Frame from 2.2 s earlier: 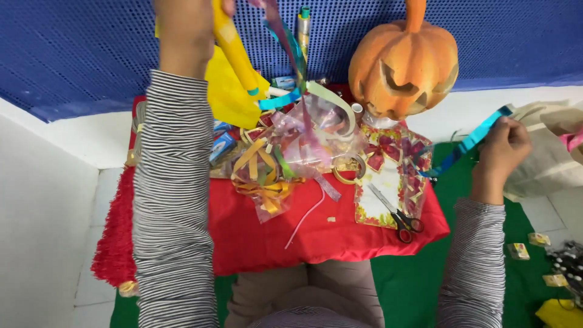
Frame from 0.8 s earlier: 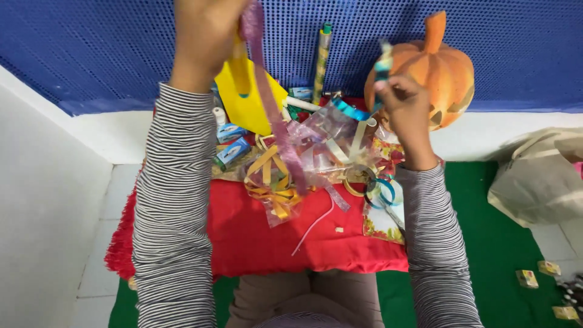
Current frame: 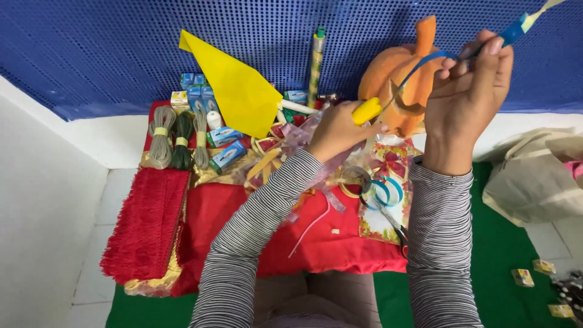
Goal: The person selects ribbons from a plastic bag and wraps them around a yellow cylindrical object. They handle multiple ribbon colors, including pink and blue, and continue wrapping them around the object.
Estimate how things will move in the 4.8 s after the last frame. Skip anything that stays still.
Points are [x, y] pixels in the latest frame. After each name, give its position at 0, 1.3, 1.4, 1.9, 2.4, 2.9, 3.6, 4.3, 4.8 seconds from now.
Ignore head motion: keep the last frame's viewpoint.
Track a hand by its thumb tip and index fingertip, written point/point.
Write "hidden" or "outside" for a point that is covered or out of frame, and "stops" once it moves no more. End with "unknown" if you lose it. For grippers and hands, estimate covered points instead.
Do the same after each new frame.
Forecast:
yellow cylindrical stick: [363, 113] [373, 113] [374, 108] [377, 97] [386, 109] [398, 142] [337, 138] [307, 117] [292, 106]
shiny blue ribbon strip: [446, 56] [437, 63] [433, 66] [475, 70] [457, 71] [494, 72] [385, 153] stops
wide pink ribbon strip: [330, 196] [333, 196] [338, 192] [346, 179] [343, 183] [336, 196] [332, 204] stops
clear plastic bag of ribbons: [287, 157] [287, 157] [287, 157] [287, 157] [287, 157] [287, 157] [312, 176] [313, 162] [311, 152]
pale green ribbon: [349, 130] [349, 130] [349, 130] [349, 130] [349, 130] [349, 130] [349, 130] [349, 130] [368, 152]
left hand: [387, 127]/[370, 121] [390, 117]/[369, 116] [393, 115]/[370, 105] [404, 107]/[387, 101] [399, 120]/[388, 121] [401, 157]/[397, 148] [336, 151]/[337, 138] [312, 123]/[301, 111] [303, 113]/[296, 109]
right hand: [500, 44]/[484, 43] [546, 51]/[538, 54] [546, 52]/[538, 57] [511, 66]/[498, 67] [521, 65]/[506, 67] [575, 65]/[556, 69] [399, 156]/[400, 158] [394, 170]/[396, 174] [376, 157]/[386, 155]

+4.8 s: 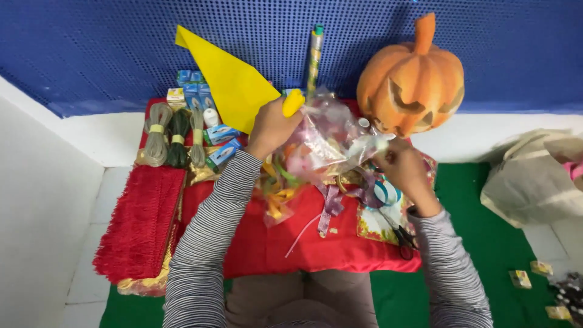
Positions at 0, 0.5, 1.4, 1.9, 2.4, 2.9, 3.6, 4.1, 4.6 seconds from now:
yellow cylindrical stick: [291, 105] [259, 95] [272, 88] [246, 80] [251, 167] [256, 164] [224, 197] [279, 221] [294, 213]
clear plastic bag of ribbons: [310, 150] [298, 112] [304, 104] [297, 111] [297, 111] [292, 135] [240, 117] [239, 127] [239, 127]
pale green ribbon: [366, 148] [347, 54] [311, 88] [298, 119] [298, 119] [304, 119] [241, 103] [245, 99] [245, 99]
left hand: [301, 111]/[294, 107] [276, 93]/[267, 92] [285, 87]/[269, 75] [262, 75]/[233, 57] [274, 135]/[259, 118] [267, 173]/[256, 164] [238, 182]/[224, 167] [297, 212]/[297, 203] [308, 222]/[283, 183]
right hand: [375, 156]/[384, 154] [356, 56]/[373, 45] [313, 47]/[307, 52] [383, 75]/[378, 78] [373, 196]/[369, 188] [293, 171]/[316, 146] [274, 173]/[294, 130] [284, 258]/[285, 234] [290, 239]/[290, 227]

